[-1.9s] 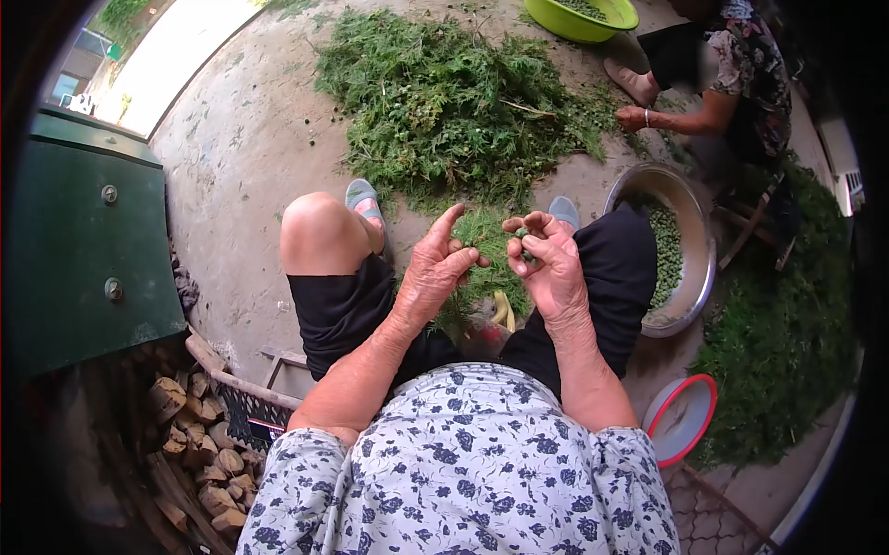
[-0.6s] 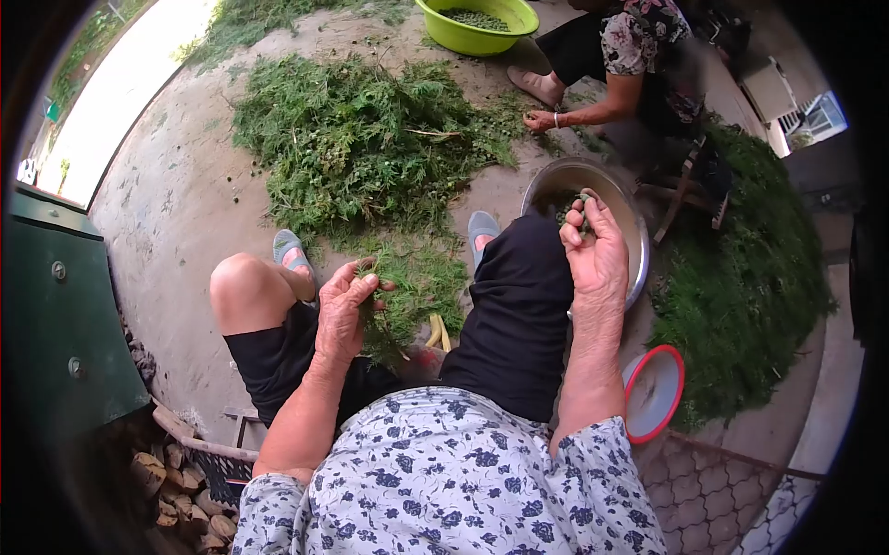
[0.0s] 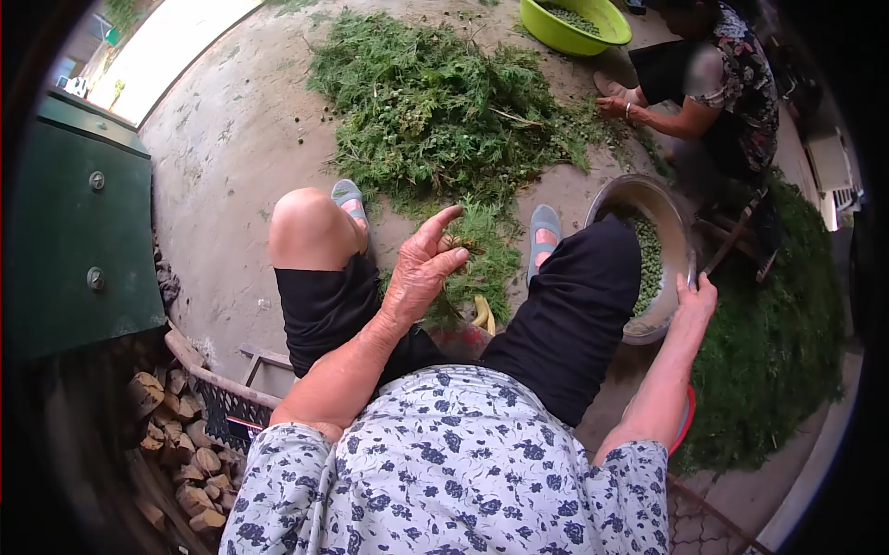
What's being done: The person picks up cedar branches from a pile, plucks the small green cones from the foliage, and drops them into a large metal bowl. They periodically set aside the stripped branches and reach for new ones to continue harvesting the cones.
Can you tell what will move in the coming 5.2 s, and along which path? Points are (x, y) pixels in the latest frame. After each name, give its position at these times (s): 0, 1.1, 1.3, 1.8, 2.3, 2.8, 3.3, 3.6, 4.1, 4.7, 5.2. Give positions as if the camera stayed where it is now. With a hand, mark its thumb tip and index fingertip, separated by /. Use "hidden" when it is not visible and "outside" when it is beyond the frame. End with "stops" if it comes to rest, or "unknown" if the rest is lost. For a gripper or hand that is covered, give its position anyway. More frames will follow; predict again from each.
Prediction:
green cedar branch: (451, 284) (449, 221) (450, 209) (434, 222) (444, 249) (442, 258) (445, 270) (444, 266) (446, 270) (442, 271) (443, 277)
left hand: (467, 251)/(456, 208) (486, 281)/(478, 213) (363, 184)/(391, 184) (416, 188)/(410, 172) (453, 210)/(453, 210) (455, 220)/(450, 229) (465, 230)/(453, 238) (471, 237)/(448, 247) (476, 250)/(464, 256) (461, 245)/(450, 251) (473, 254)/(466, 262)
right hand: (701, 269)/(697, 267) (465, 262)/(482, 222) (468, 259)/(490, 215) (456, 281)/(461, 234) (480, 220)/(488, 202) (493, 211)/(491, 204) (475, 229)/(476, 221) (483, 228)/(480, 229) (477, 229)/(476, 222) (513, 210)/(517, 205) (485, 225)/(476, 217)

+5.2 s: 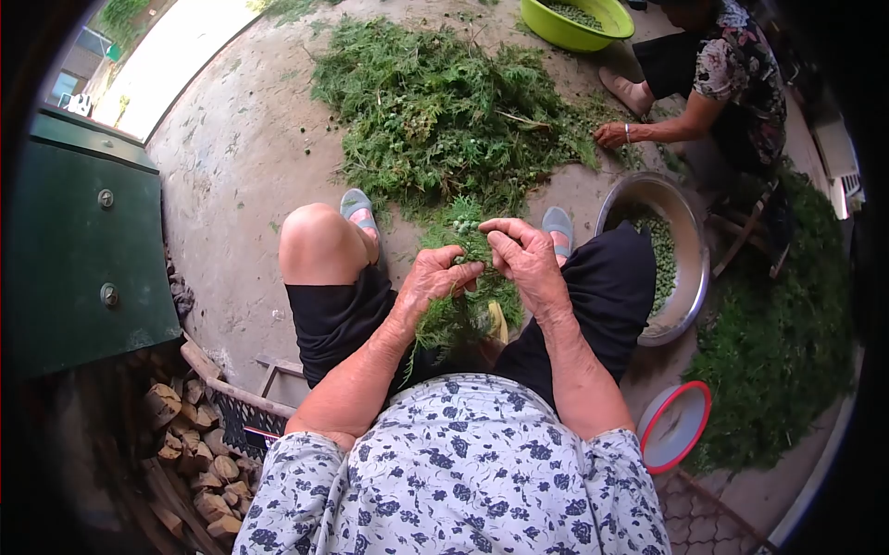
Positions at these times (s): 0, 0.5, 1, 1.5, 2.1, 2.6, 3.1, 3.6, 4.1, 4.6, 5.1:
handful of small green cones: hidden hidden hidden hidden hidden (499, 252) (509, 252) (519, 252) (515, 252) (511, 253) hidden
left hand: (481, 267)/(474, 275) (480, 270)/(475, 274) (477, 263)/(476, 262) (478, 263)/(472, 264) (469, 262)/(468, 263) (466, 259)/(465, 260) (470, 266)/(472, 270) (474, 262)/(458, 220) (475, 267)/(462, 212) (451, 239)/(453, 225) (437, 230)/(455, 229)
right hand: (492, 237)/(483, 229) (484, 266)/(474, 245) (487, 257)/(481, 241) (482, 258)/(483, 247) (479, 258)/(478, 253) (511, 230)/(503, 236) (481, 255)/(479, 248) (526, 229)/(519, 226) (479, 263)/(476, 250) (521, 237)/(513, 229) (461, 266)/(466, 251)

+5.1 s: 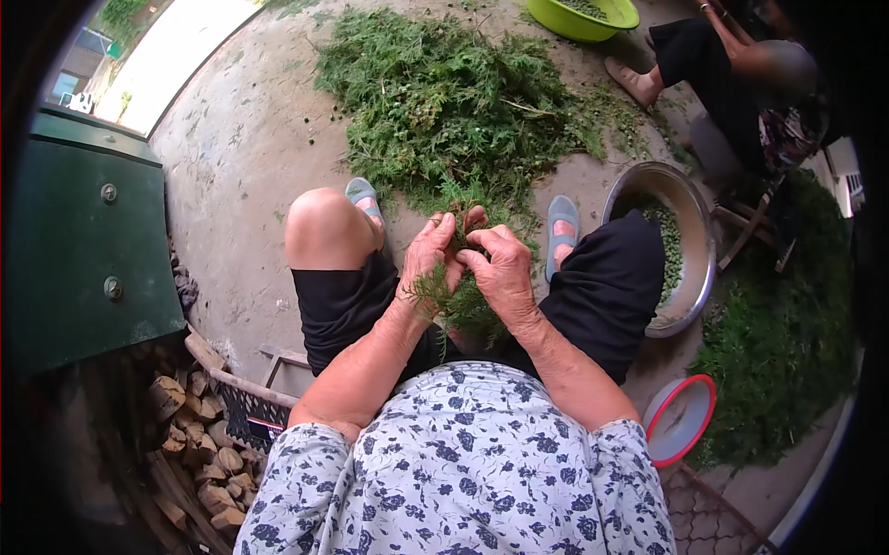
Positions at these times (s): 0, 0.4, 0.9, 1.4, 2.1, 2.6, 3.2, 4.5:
green cedar branch: (461, 284) (467, 276) (465, 270) (479, 260) (487, 261) (456, 270) (440, 268) (486, 257)
left hand: (442, 215)/(461, 214) (462, 228)/(460, 208) (470, 236)/(471, 243) (457, 223)/(464, 210) (500, 258)/(500, 259) (470, 226)/(483, 226) (449, 211)/(471, 228) (511, 296)/(497, 293)
right hand: (467, 252)/(472, 237) (488, 233)/(485, 236) (482, 244)/(480, 247) (507, 221)/(505, 225) (508, 220)/(505, 222) (489, 239)/(489, 233) (642, 195)/(641, 183) (502, 216)/(510, 207)

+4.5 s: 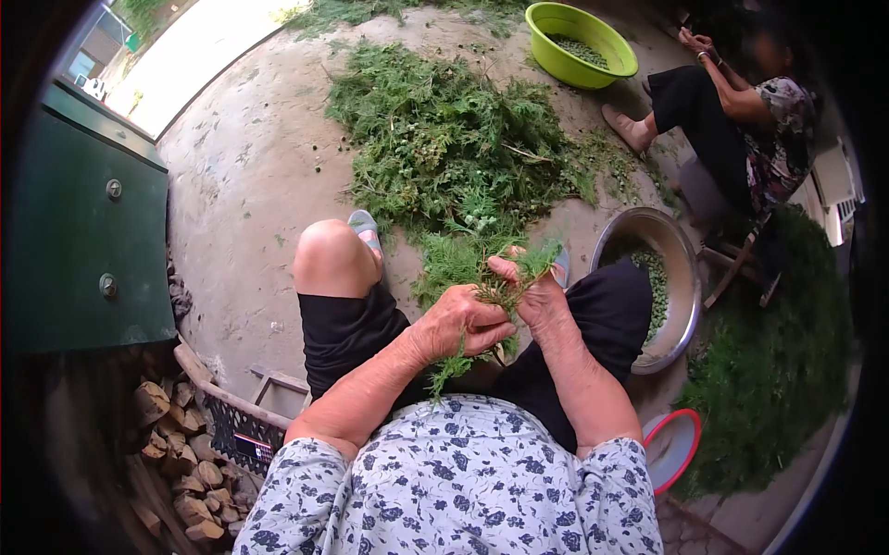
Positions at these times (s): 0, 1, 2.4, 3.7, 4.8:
green cedar branch: (486, 294) (501, 213) (464, 131) (473, 129) (477, 124)
handful of small green cones: hidden hidden hidden (498, 102) (537, 102)
left hand: (508, 331)/(495, 327) (540, 252)/(543, 243) (463, 106)/(459, 119) (473, 99)/(470, 112) (487, 107)/(476, 125)
right hand: (502, 258)/(509, 249) (525, 206)/(525, 197) (471, 106)/(468, 84) (502, 89)/(497, 92) (547, 77)/(537, 81)

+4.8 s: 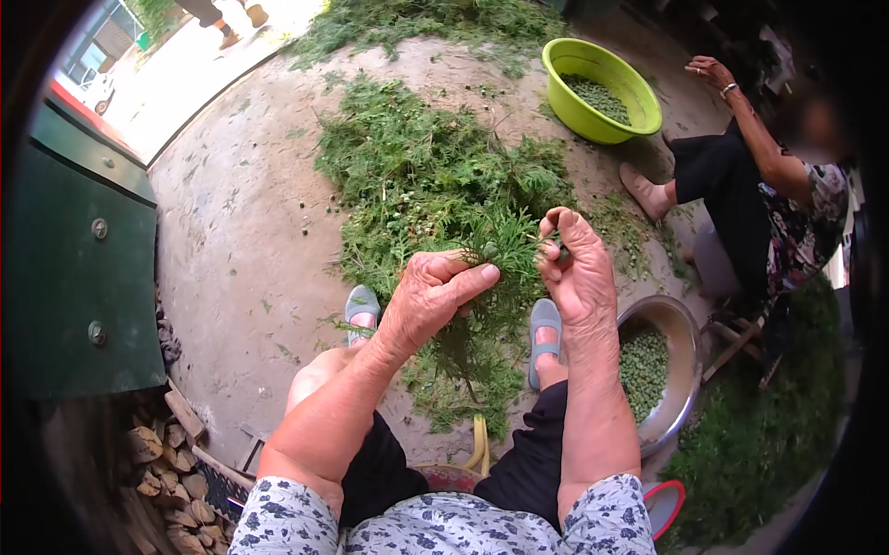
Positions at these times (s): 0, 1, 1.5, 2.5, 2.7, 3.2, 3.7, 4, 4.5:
green cedar branch: (475, 291) (478, 293) (480, 293) (458, 267) (458, 241) (524, 218) (515, 228) (500, 236) (473, 237)
left hand: (490, 269)/(473, 286) (486, 261)/(473, 289) (485, 255)/(477, 271) (439, 206)/(444, 215) (423, 198)/(402, 168) (331, 197)/(321, 173) (432, 249)/(432, 219) (469, 220)/(474, 223) (438, 219)/(439, 210)
right hand: (578, 212)/(563, 215) (529, 228)/(516, 223) (502, 252)/(501, 243) (455, 302)/(467, 296) (470, 281)/(471, 284) (537, 238)/(541, 227) (554, 247)/(551, 226) (510, 267)/(507, 243) (518, 264)/(507, 253)

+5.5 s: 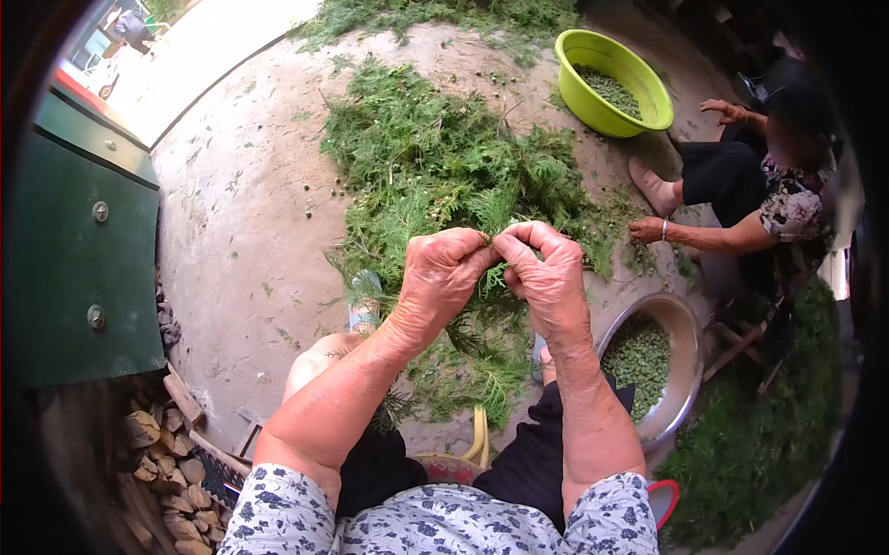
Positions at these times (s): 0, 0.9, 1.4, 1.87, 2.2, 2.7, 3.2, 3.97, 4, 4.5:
green cedar branch: (472, 277) (479, 278) (484, 275) (487, 275) (484, 248) (453, 241) (493, 262) (516, 298) stops
handful of small green cones: hidden hidden (544, 252) (584, 244) (609, 239) hidden hidden hidden hidden hidden
left hand: (493, 250)/(477, 248) (495, 247)/(494, 251) (504, 246)/(503, 241) (505, 244)/(504, 239) (466, 210)/(468, 212) (409, 180)/(430, 188) (447, 200)/(471, 214) (527, 253)/(527, 256) (532, 259)/(531, 259) (534, 270)/(531, 250)
right hand: (501, 240)/(500, 244) (521, 235)/(519, 230) (545, 221)/(541, 214) (522, 233)/(514, 231) (621, 220)/(611, 213) (699, 344)/(692, 341) (664, 255)/(658, 243) (556, 259)/(554, 260) (557, 258)/(555, 261) (587, 237)/(572, 250)

